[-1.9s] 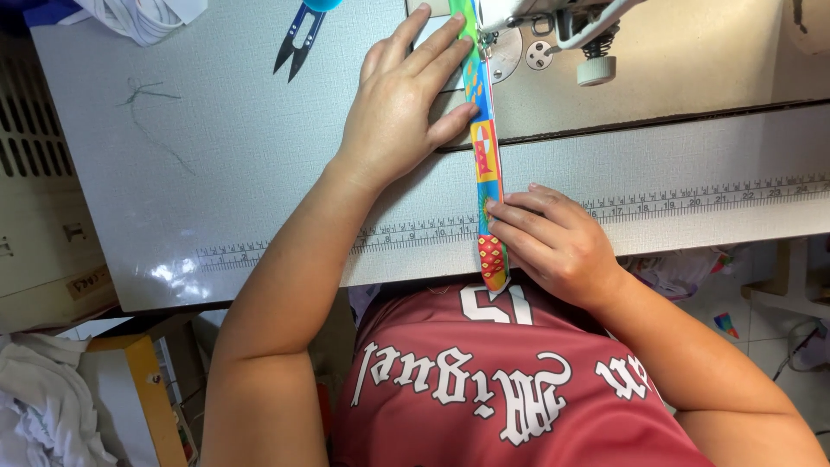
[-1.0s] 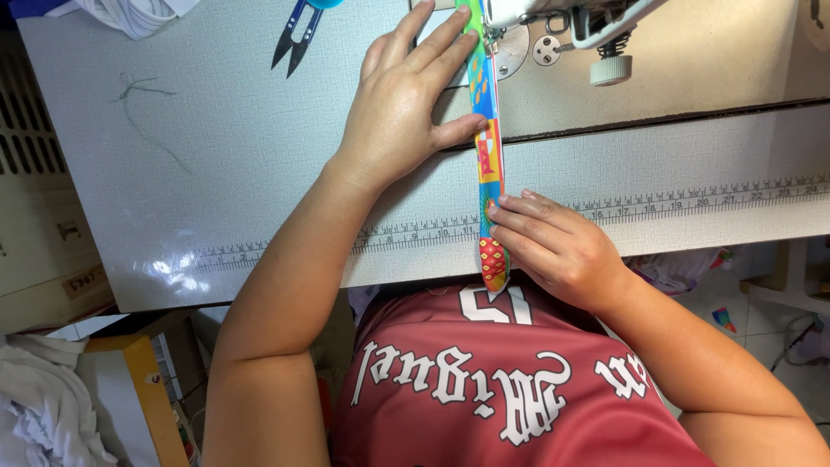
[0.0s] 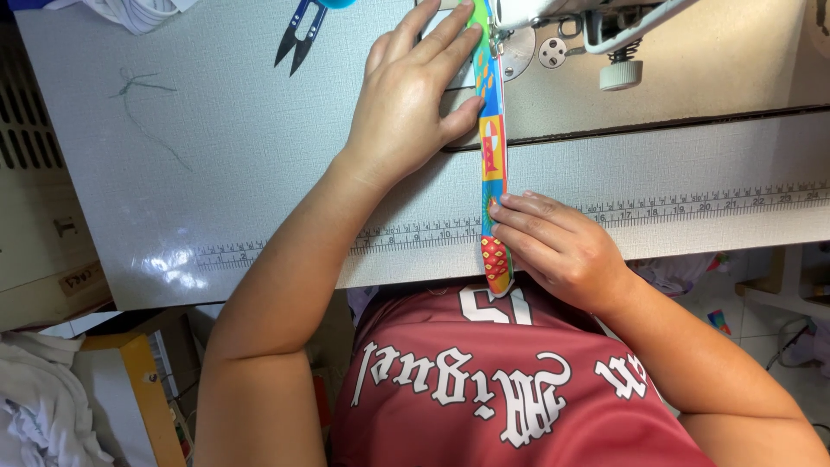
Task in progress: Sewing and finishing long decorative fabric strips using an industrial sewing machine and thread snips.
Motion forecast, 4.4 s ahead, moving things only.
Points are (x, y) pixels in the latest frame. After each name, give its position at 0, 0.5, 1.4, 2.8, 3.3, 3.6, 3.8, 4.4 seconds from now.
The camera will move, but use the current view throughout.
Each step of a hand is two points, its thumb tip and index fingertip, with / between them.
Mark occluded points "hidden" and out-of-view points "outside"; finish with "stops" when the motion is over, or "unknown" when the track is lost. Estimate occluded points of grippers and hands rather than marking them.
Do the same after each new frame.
colorful patterned fabric strip: (493, 145) (487, 141) (492, 128) (488, 96) (479, 93) (478, 93) (478, 100) (482, 123)
left hand: (478, 104)/(478, 29) (475, 85)/(475, 10) (473, 51)/outside unknown
right hand: (505, 248)/(493, 230) (499, 234)/(485, 219) (504, 204)/(493, 191) (503, 146)/(489, 139) (487, 126)/(481, 119) (490, 138)/(480, 125) (502, 145)/(477, 132) (526, 163)/(500, 145)

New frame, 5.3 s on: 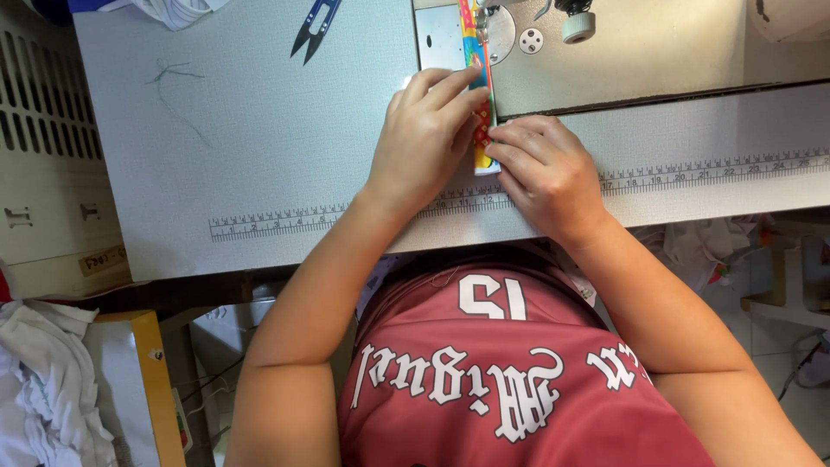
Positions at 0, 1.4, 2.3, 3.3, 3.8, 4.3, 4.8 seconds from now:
left hand: (476, 117)/(484, 94) (489, 160)/(481, 87) (487, 167)/(478, 124) (482, 167)/(494, 144) (476, 89)/(474, 37) (477, 136)/(470, 34) (465, 79)/(470, 30)
right hand: (499, 151)/(489, 149) (524, 163)/(510, 160) (508, 155)/(511, 159) (493, 183)/(490, 171) (496, 183)/(489, 160) stops

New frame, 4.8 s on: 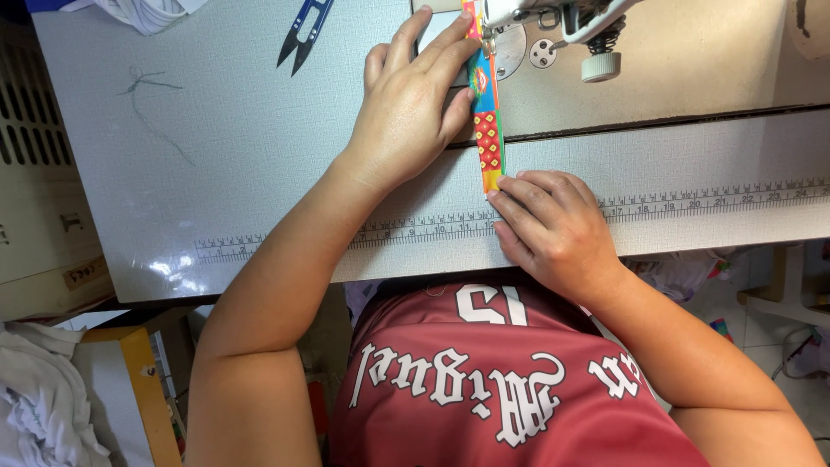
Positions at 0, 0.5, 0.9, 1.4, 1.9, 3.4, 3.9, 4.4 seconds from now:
colorful patterned fabric strip: (485, 99) (485, 99) (484, 99) (484, 99) (485, 100) (482, 49) (480, 42) (477, 34)
left hand: (470, 98)/(476, 44) (479, 118)/(474, 37) (479, 119)/(475, 38) (479, 121)/(474, 40) (480, 120)/(473, 38) (467, 29)/outside unknown
right hand: (498, 218)/(492, 194) (496, 219)/(492, 193) (496, 218)/(491, 195) (496, 217)/(490, 195) (496, 217)/(490, 195) (481, 182)/(481, 147) (484, 174)/(482, 147) (481, 172)/(473, 150)

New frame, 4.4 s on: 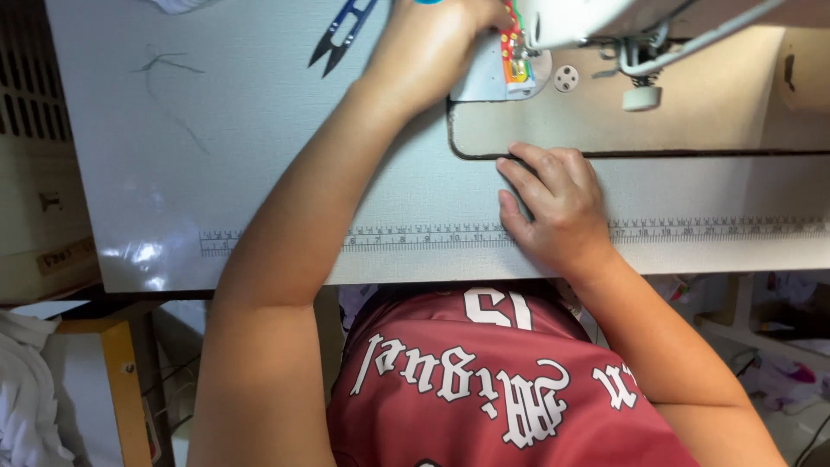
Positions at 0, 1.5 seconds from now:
left hand: (498, 41)/(514, 25) (495, 50)/(501, 48)

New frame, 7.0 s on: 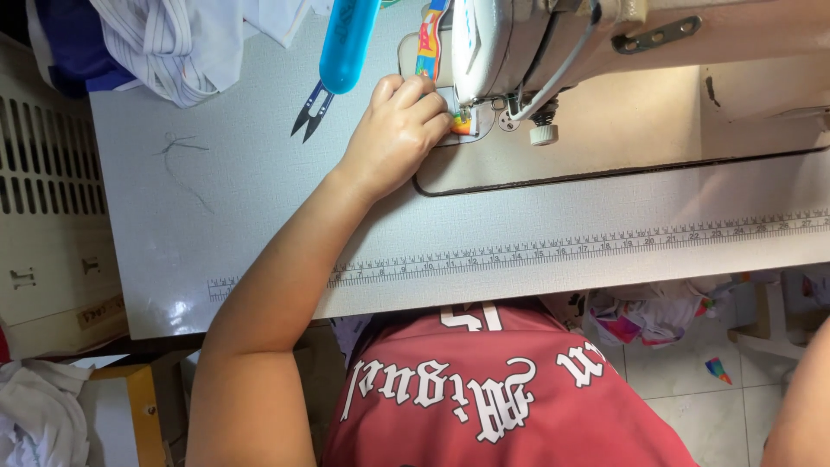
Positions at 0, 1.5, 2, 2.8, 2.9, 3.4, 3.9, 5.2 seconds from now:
colorful patterned fabric strip: (429, 54) (377, 98) (377, 98) (372, 109) (370, 109) (365, 118) (361, 119) (380, 123)
blue thread snips: (315, 109) (315, 109) (326, 190) (447, 238) (429, 239) (405, 209) (414, 196) (416, 198)
left hand: (451, 119)/(439, 123) (326, 118)/(294, 79) (327, 192)/(326, 185) (362, 181)/(363, 185) (358, 180)/(362, 185) (357, 189)/(360, 197) (342, 181)/(347, 185) (344, 158)/(354, 164)

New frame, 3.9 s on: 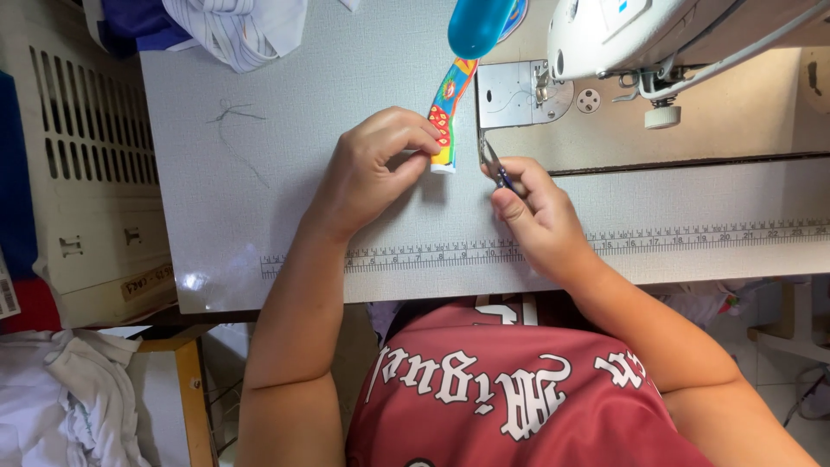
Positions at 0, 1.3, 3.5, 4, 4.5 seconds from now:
colorful patterned fabric strip: (453, 82) (465, 88) (641, 188) (600, 176) (608, 178)
left hand: (428, 150)/(437, 154) (430, 125)/(437, 132) (424, 172)/(432, 166) (347, 140)/(353, 123) (343, 126)/(352, 122)

